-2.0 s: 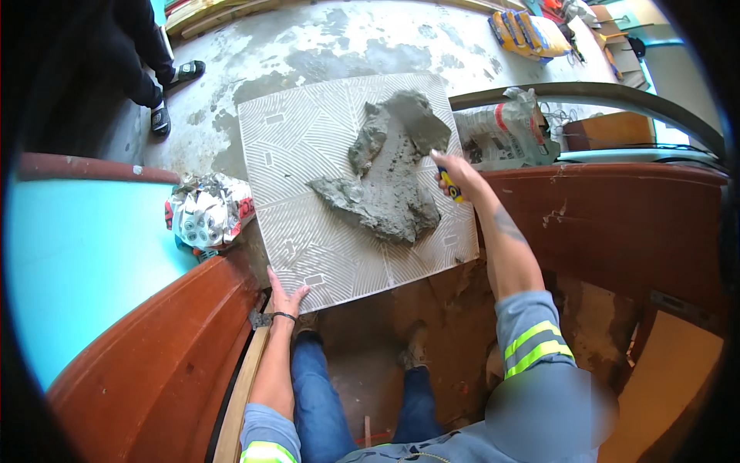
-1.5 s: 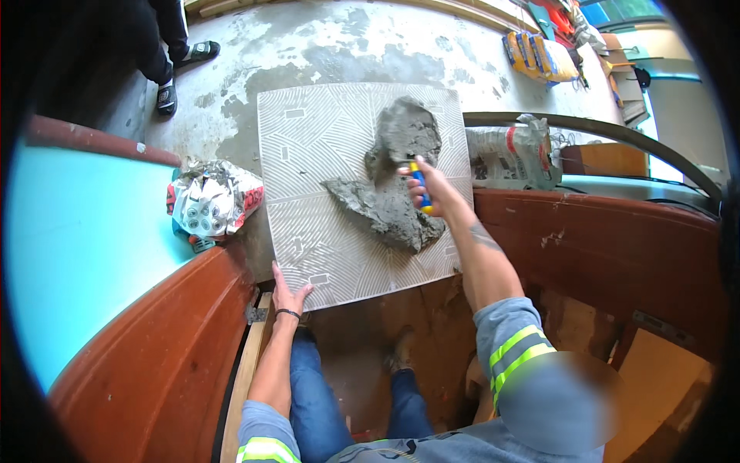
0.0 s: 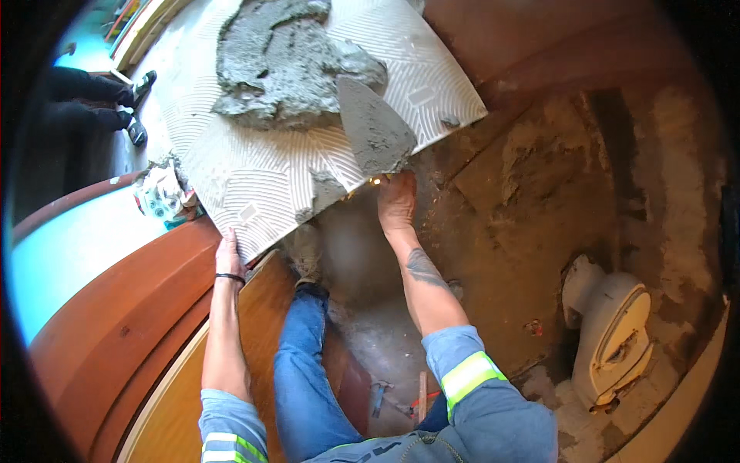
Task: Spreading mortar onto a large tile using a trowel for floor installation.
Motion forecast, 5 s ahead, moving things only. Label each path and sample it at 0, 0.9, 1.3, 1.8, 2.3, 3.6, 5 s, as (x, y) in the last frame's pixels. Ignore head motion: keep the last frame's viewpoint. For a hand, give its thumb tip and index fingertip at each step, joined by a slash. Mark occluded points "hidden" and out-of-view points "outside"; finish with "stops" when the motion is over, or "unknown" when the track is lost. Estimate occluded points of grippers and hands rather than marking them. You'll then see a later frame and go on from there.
steel trowel with blue and yellow handle: (379, 145) (478, 253) (471, 169) (165, 203) (157, 274) (134, 136) (96, 142)
left hand: (229, 223)/(239, 221) (227, 227)/(238, 226) (211, 231)/(222, 228) (175, 247)/(181, 238) (172, 257)/(172, 243) (164, 258)/(165, 246) (150, 254)/(148, 242)
right hand: (385, 178)/(394, 168) (479, 259)/(473, 273) (460, 205)/(459, 204) (161, 241)/(184, 235) (152, 282)/(175, 292) (131, 121)/(137, 146) (95, 134)/(99, 147)

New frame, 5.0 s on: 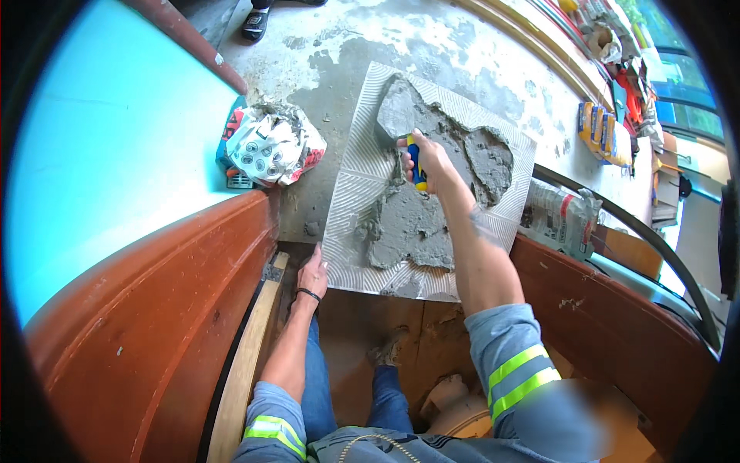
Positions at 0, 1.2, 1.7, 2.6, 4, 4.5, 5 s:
steel trowel with blue and yellow handle: (406, 133) (502, 189) (518, 189) (562, 180) (520, 177) (495, 145) (440, 242)
left hand: (325, 260)/(317, 240) (428, 99)/(427, 88) (467, 86)/(463, 80) (379, 197)/(379, 196) (362, 198)/(362, 199) (359, 203)/(357, 206) (347, 235)/(348, 224)
right hand: (417, 128)/(403, 142) (511, 197)/(505, 206) (522, 195)/(518, 202) (568, 188)/(565, 194) (535, 182)/(523, 192) (501, 149)/(490, 160) (455, 249)/(446, 264)

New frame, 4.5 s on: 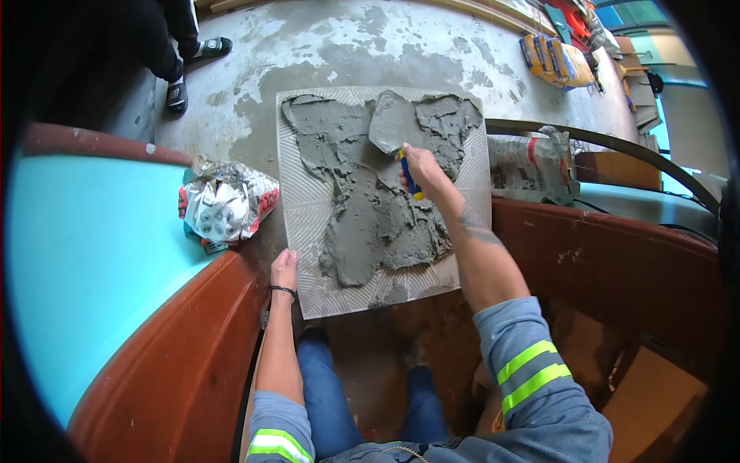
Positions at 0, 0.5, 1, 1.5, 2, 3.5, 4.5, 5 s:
steel trowel with blue and yellow handle: (397, 141) (370, 259) (403, 317) (494, 291) (443, 322) (508, 302) (369, 349) (433, 322)
left hand: (295, 250)/(296, 253) (297, 283)/(297, 271) (307, 301)/(306, 291) (320, 306)/(318, 297) (336, 305)/(335, 297) (367, 310)/(355, 302) (325, 318)/(325, 309) (330, 316)/(325, 307)
right hand: (404, 143)/(399, 159) (384, 273)/(384, 288) (422, 336)/(432, 333) (508, 305)/(495, 314) (469, 338)/(476, 335) (538, 326)/(532, 328) (393, 369)/(383, 376) (450, 348)/(458, 347)

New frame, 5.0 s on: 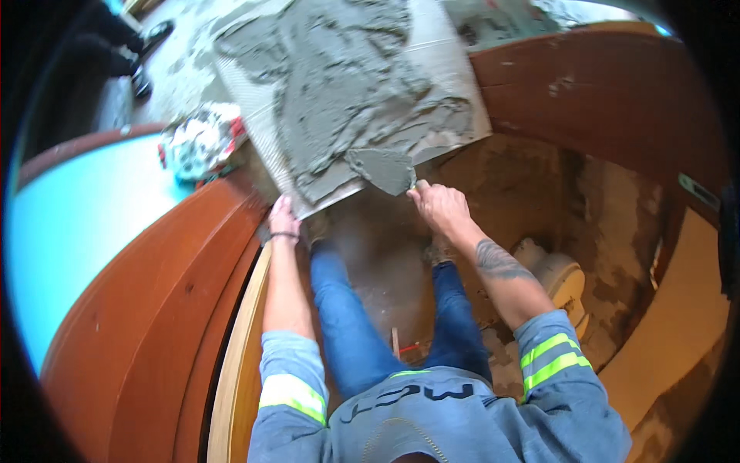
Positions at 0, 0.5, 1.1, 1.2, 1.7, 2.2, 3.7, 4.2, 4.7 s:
steel trowel with blue and yellow handle: (397, 178) (474, 130) (491, 157) (489, 121) (477, 131) (466, 159) (466, 131) (458, 77) (458, 79)
left hand: (281, 196)/(279, 191) (289, 189)/(290, 184) (311, 186)/(308, 186) (318, 182)/(312, 182) (339, 179)/(335, 184) (395, 202)/(380, 209) (332, 170)/(330, 176) (345, 166)/(336, 180) (285, 168)/(291, 166)
right hand: (406, 193)/(420, 193) (496, 136)/(496, 145) (533, 164)/(524, 182) (535, 139)/(525, 155) (524, 158)/(520, 155) (560, 401)/(554, 400) (499, 156)/(495, 162) (487, 111)/(484, 109) (479, 85)/(486, 88)

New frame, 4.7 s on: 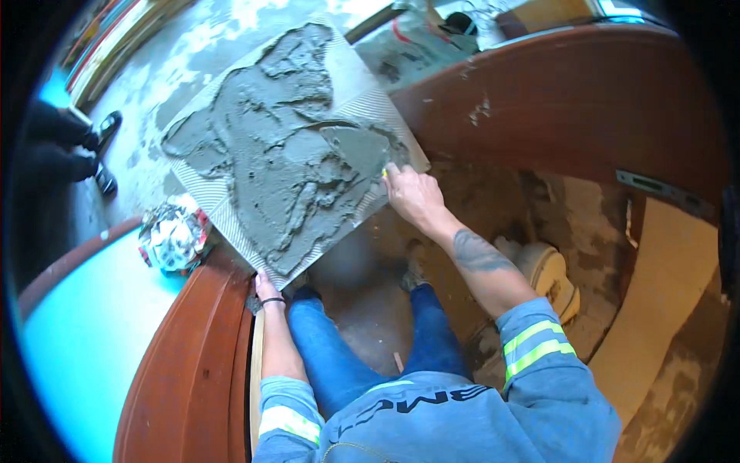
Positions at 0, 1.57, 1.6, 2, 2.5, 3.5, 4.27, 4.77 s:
steel trowel with blue and yellow handle: (370, 159) (337, 157) (322, 167) (268, 278) (262, 253) (407, 239) (469, 215) (492, 219)
left hand: (253, 267)/(258, 262) (236, 283)/(243, 278) (237, 284)/(243, 279) (237, 288)/(245, 283) (242, 295)/(239, 286) (287, 272)/(287, 266) (345, 250)/(336, 251) (335, 256)/(327, 255)
right hand: (384, 172)/(394, 168) (336, 159)/(336, 172) (326, 170)/(327, 182) (270, 291)/(277, 298) (263, 275)/(271, 280) (437, 253)/(435, 261) (480, 210)/(474, 211) (501, 218)/(496, 219)

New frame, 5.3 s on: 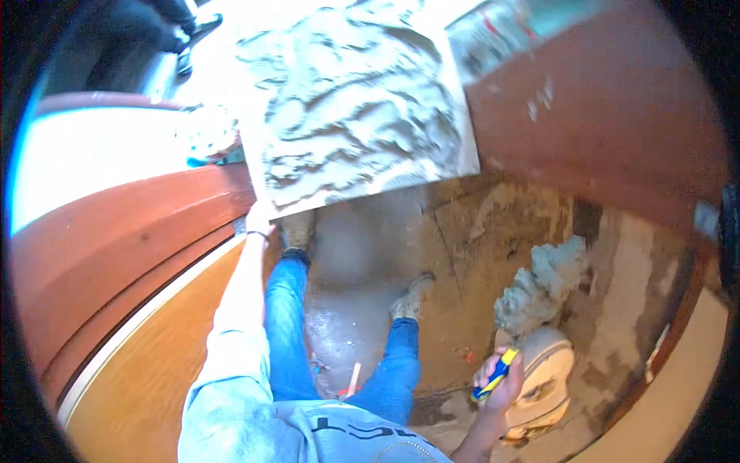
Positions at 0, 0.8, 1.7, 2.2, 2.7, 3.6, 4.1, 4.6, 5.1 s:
steel trowel with blue and yellow handle: (512, 345) (79, 177) (94, 195) (89, 164) (215, 198) (301, 146) (342, 220) (311, 147) (162, 273)
left hand: (269, 200)/(270, 198) (128, 259)/(133, 254) (128, 256)/(131, 251) (126, 255)/(129, 249) (136, 227)/(149, 225) (169, 220)/(179, 217) (156, 227)/(166, 222) (144, 236)/(155, 233) (136, 247)/(149, 243)
right hand: (521, 352)/(499, 349) (77, 200)/(89, 205) (90, 198)/(107, 201) (87, 165)/(103, 171) (220, 201)/(223, 217) (298, 166)/(310, 159) (326, 256)/(333, 255) (314, 168)/(338, 181) (169, 270)/(171, 288)

